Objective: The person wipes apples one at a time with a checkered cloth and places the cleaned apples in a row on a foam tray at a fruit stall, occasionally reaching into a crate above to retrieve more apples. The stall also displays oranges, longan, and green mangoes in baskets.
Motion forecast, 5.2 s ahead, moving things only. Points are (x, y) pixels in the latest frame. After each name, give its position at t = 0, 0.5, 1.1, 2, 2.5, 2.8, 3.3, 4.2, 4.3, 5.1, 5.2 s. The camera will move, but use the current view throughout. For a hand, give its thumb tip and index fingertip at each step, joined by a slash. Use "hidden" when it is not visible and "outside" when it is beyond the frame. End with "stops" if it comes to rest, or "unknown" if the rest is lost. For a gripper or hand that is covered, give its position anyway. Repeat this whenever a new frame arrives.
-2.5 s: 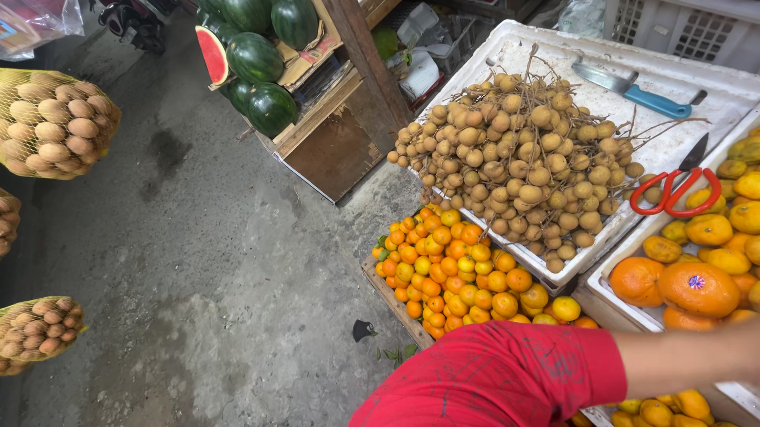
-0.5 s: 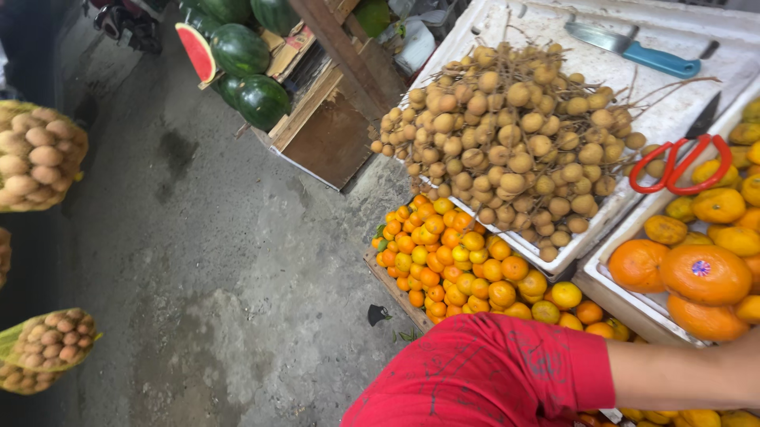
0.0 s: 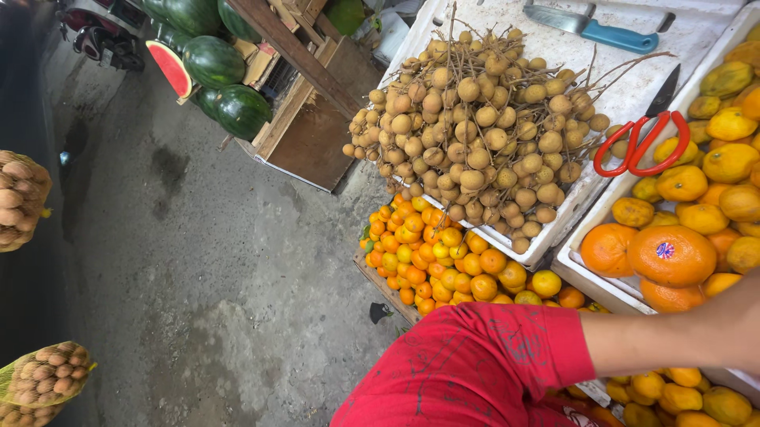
checkered cloth: hidden outside (724, 242) (733, 309) outside outside outside outside outside outside outside
left hand: outside outside (731, 230)/(724, 235) (733, 295)/(745, 278) outside outside outside outside outside outside outside

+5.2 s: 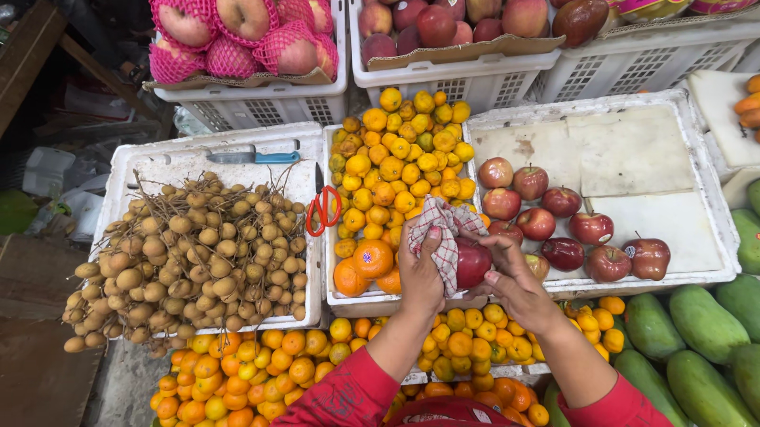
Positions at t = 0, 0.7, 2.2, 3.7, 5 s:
checkered cloth: (443, 235) (446, 238) (327, 171) (474, 238) (456, 242)
deep red apple: (470, 262) (470, 269) (284, 168) (207, 163) (207, 163)
red apple with yellow patch: (436, 25) (436, 25) (436, 25) (491, 284) (476, 283)
left hand: (436, 229)/(435, 218) (437, 235)/(436, 224) (271, 173)/(296, 154) (461, 237)/(480, 229) (431, 243)/(452, 222)
right hand: (486, 278)/(478, 237) (479, 285)/(471, 250) (459, 256)/(449, 216) (463, 301)/(482, 248) (485, 290)/(470, 256)

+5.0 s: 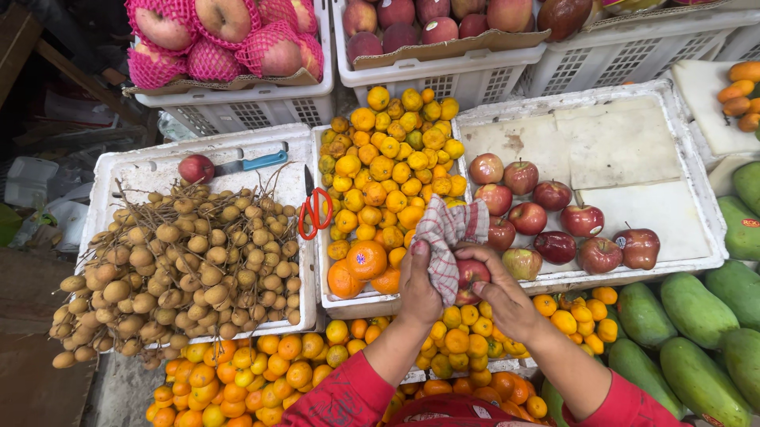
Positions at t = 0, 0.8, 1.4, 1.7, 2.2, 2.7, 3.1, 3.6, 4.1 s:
checkered cloth: (449, 240) (290, 184) (388, 253) (366, 210) (465, 220) (475, 231) (475, 236) (446, 223) (449, 242)
red apple with yellow patch: (470, 280) (225, 184) (231, 177) stops
pinkish red apple: outside outside outside (473, 135) (472, 259) (467, 257) (464, 254) (460, 252) (474, 249)
left hand: (424, 242)/(445, 219) (253, 197)/(264, 168) (351, 255)/(361, 230) (331, 210)/(337, 189) (468, 222)/(477, 205) (466, 226)/(459, 208) (475, 238)/(461, 212) (441, 217)/(444, 205) (444, 226)/(449, 215)
right hand: (479, 286)/(463, 253) (443, 135)/(434, 111) outside (519, 111)/(480, 112) (460, 269)/(479, 215) (456, 269)/(463, 225) (455, 274)/(462, 231) (449, 274)/(464, 220) (455, 269)/(478, 222)

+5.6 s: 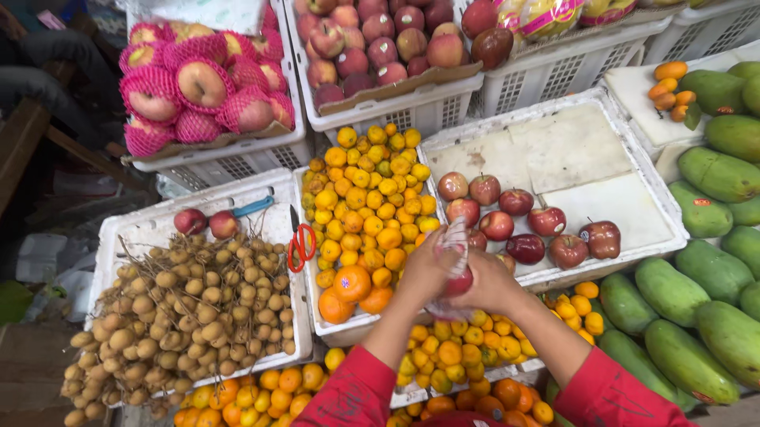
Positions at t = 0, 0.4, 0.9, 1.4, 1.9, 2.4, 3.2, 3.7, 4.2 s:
checkered cloth: (451, 261) (425, 237) (416, 238) (407, 238) (423, 240) (425, 233) (403, 252) (417, 282) (391, 219)
pinkish red apple: (457, 280) (441, 255) (434, 259) (434, 257) (440, 251) (445, 246) (510, 168) stops
red and yellow streaked apple: (327, 38) (327, 38) (327, 38) (327, 38) (327, 38) (327, 38) (327, 38) (332, 36) (413, 206)
left hand: (461, 260)/(457, 234) (433, 236)/(432, 223) (420, 232)/(430, 223) (406, 239)/(408, 225) (429, 246)/(421, 229) (428, 228)/(429, 213) (383, 248)/(391, 231) (404, 293)/(405, 281) (405, 248)/(376, 208)
right hand: (449, 300)/(449, 253) (440, 282)/(448, 235) (446, 278)/(447, 238) (425, 284)/(433, 231) (431, 281)/(440, 227) (438, 273)/(446, 213) (465, 109)/(469, 98) (344, 41)/(347, 1) (424, 223)/(423, 191)

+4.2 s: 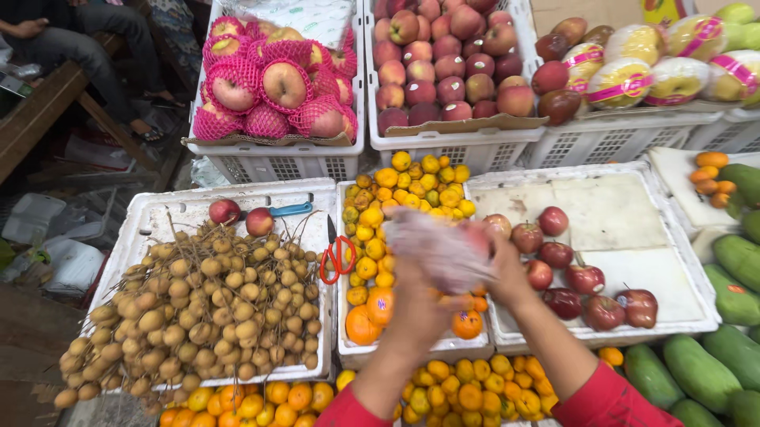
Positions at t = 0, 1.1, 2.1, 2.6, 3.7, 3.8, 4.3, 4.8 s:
checkered cloth: (437, 249) (474, 264) (449, 260) (441, 255) (458, 307) (421, 267) (428, 265) (436, 283)
red and yellow streaked apple: (475, 241) hidden (481, 284) (480, 285) (477, 286) (473, 285) (456, 281) (449, 296)
left hand: (448, 281)/(423, 235) (476, 269)/(465, 252) (461, 261)/(457, 247) (454, 259)/(452, 247) (436, 273)/(440, 261) (421, 260)/(431, 252) (423, 252)/(432, 247) (443, 277)/(444, 258)
right hand: (459, 258)/(462, 227) (465, 299)/(482, 256) (465, 298)/(472, 257) (478, 262)/(460, 236) (450, 260)/(450, 226) (438, 272)/(448, 237) (439, 285)/(456, 245) (435, 308)/(436, 304)

